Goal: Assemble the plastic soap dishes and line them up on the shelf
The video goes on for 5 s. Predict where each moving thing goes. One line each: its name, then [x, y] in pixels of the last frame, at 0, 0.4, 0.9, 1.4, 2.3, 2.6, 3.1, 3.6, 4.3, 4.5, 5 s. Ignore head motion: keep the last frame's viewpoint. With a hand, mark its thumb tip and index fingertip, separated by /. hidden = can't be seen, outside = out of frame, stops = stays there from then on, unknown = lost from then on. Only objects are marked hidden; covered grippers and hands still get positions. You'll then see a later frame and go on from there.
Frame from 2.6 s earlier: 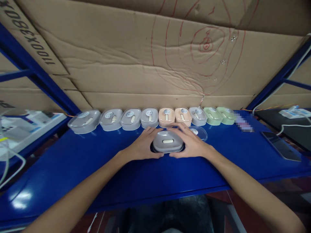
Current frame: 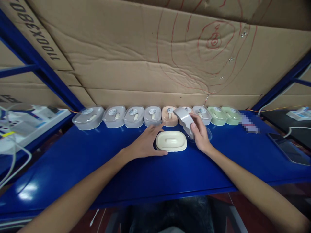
gray slotted soap tray: [185, 121] [180, 124] [175, 130] [171, 136] [170, 140] [170, 140] [170, 141] [170, 141] [172, 140] [171, 140] [170, 138]
cream soap dish base: [172, 142] [171, 142] [171, 143] [170, 147] [170, 147] [170, 148] [170, 148] [170, 148] [172, 147] [171, 147] [170, 145]
clear lid with round sticker: [207, 133] [207, 133] [207, 133] [207, 133] [207, 133] [207, 133] [207, 133] [207, 133] [207, 133] [207, 133] [196, 133]
left hand: [167, 154]/[168, 123] [167, 154]/[167, 122] [168, 154]/[165, 119] [168, 155]/[164, 120] [169, 154]/[169, 127] [168, 154]/[171, 131] [168, 154]/[170, 131] [169, 154]/[170, 131] [169, 154]/[168, 131] [168, 154]/[168, 130] [167, 152]/[166, 129]
right hand: [191, 123]/[187, 115] [186, 129]/[182, 119] [177, 137]/[177, 123] [171, 145]/[171, 129] [169, 150]/[167, 134] [169, 151]/[167, 135] [169, 151]/[167, 136] [168, 152]/[166, 136] [183, 127]/[184, 130] [182, 128]/[183, 130] [188, 150]/[183, 128]

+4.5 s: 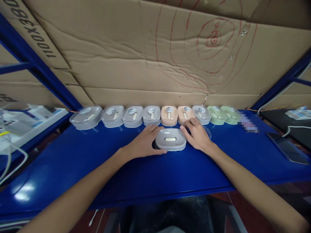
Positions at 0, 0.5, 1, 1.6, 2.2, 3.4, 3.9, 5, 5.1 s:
cream soap dish base: [171, 146] [169, 145] [171, 145] hidden hidden hidden [175, 151] stops
clear lid with round sticker: [203, 132] [195, 133] [195, 124] [170, 137] [168, 140] [168, 139] [169, 140] [165, 140] [165, 140]
left hand: [168, 153]/[167, 130] [166, 151]/[165, 129] [168, 153]/[168, 129] [175, 156]/[171, 135] [176, 157]/[173, 135] [176, 156]/[173, 133] stops
right hand: [181, 127]/[182, 129] [187, 150]/[182, 128] [188, 127]/[183, 120] [168, 147]/[164, 132] [167, 149]/[162, 134] [166, 149]/[160, 136] [170, 141]/[161, 129] [166, 142]/[160, 130] [166, 141]/[160, 128]

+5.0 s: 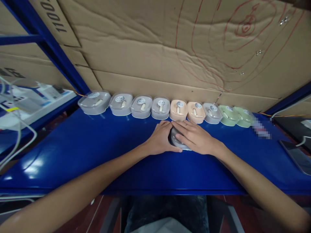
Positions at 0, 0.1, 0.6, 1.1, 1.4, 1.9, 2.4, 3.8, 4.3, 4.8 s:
right hand: [175, 137]/[169, 124] [176, 137]/[169, 122] [199, 112]/[189, 112] [191, 125]/[180, 119] [188, 132]/[182, 125] [182, 152]/[180, 125] [182, 153]/[179, 125] [183, 155]/[179, 124] [184, 153]/[179, 124] [182, 152]/[179, 124]

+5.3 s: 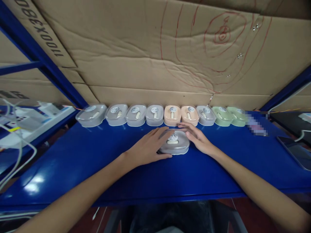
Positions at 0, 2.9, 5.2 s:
gray slotted soap tray: [174, 143] hidden [95, 116]
cream soap dish base: [175, 150] hidden [96, 121]
clear lid with round sticker: [174, 139] hidden [95, 112]
gray slotted soap tray: [91, 116] hidden [68, 141]
cream soap dish base: [92, 122] hidden [71, 148]
clear lid with round sticker: [91, 113] hidden [68, 136]
right hand: [185, 134]/[178, 124] [182, 132]/[175, 136] [181, 135]/[175, 139]

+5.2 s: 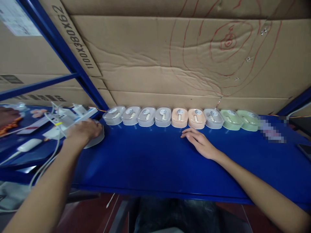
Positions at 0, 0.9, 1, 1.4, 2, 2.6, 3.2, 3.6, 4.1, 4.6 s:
gray slotted soap tray: [92, 136] [181, 144] [180, 144] [180, 143] [172, 141] [172, 142] [173, 142] [174, 143] [174, 142] [174, 141]
cream soap dish base: [94, 142] [179, 149] [179, 148] [178, 149] [172, 147] [173, 148] stops
clear lid with round sticker: [92, 132] [181, 141] [181, 141] [182, 138] [202, 132] [199, 137] [201, 137] stops
left hand: [104, 123]/[93, 124] [179, 158]/[187, 131] [179, 158]/[184, 129] [180, 158]/[178, 121] [171, 155]/[174, 132] [170, 155]/[173, 134] [170, 155]/[174, 134] [171, 156]/[174, 135] [171, 155]/[174, 133] [172, 154]/[174, 131]
right hand: [186, 136]/[181, 140] [181, 159]/[179, 130] [181, 157]/[179, 130] [183, 148]/[182, 129] [200, 137]/[199, 126] [201, 148]/[196, 127] [205, 149]/[199, 129] stops

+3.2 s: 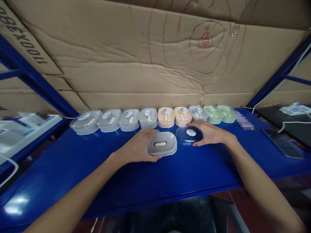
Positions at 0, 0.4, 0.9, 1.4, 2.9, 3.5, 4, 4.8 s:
gray slotted soap tray: [162, 144] [162, 145] [163, 143] [163, 142] [161, 132] [164, 140] [165, 143] [168, 143]
clear lid with round sticker: [189, 135] [189, 135] [189, 134] [190, 134] [191, 134] [190, 133] [190, 133] [171, 135]
left hand: [160, 158]/[162, 135] [161, 159]/[162, 136] [162, 158]/[162, 134] [162, 157]/[162, 132] [159, 138]/[158, 124] [164, 154]/[164, 130] [165, 156]/[165, 133] [169, 158]/[162, 121]
right hand: [193, 145]/[186, 127] [193, 145]/[185, 126] [193, 145]/[185, 126] [193, 145]/[186, 126] [193, 144]/[186, 126] [192, 144]/[186, 126] [192, 143]/[186, 126] [176, 147]/[173, 122]

